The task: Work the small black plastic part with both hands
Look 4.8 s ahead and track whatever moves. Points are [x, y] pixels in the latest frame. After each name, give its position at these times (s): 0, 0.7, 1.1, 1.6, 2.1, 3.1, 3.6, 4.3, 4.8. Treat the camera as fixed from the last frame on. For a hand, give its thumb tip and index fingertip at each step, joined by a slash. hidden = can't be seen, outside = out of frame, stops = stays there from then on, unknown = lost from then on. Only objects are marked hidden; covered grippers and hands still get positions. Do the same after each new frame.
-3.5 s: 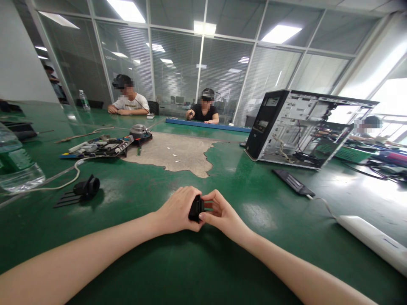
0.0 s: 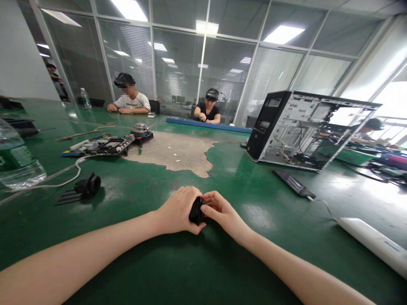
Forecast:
right hand: [202, 207]/[203, 201] [202, 211]/[206, 205] [200, 222]/[204, 204] [201, 208]/[203, 202] [201, 208]/[205, 203] [201, 217]/[205, 204] [201, 216]/[206, 204] [201, 221]/[206, 204] [204, 213]/[205, 199]

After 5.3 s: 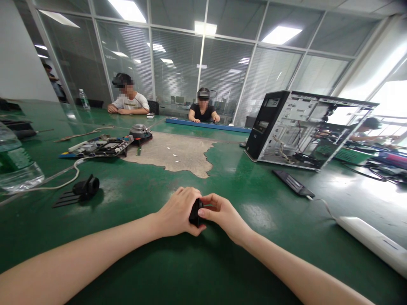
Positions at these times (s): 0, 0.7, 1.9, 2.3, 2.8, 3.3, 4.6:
left hand: [201, 225]/[202, 201] [197, 229]/[206, 194] [202, 225]/[206, 200] stops

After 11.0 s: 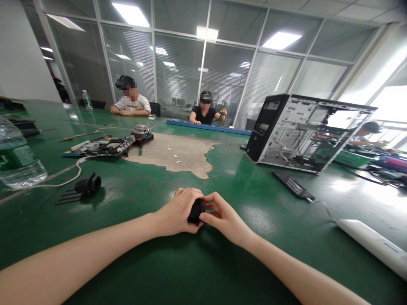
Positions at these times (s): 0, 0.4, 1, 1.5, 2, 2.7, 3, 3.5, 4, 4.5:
right hand: [200, 216]/[203, 205] [200, 212]/[205, 204] [201, 210]/[204, 205] [202, 208]/[205, 206] [201, 213]/[206, 207] stops

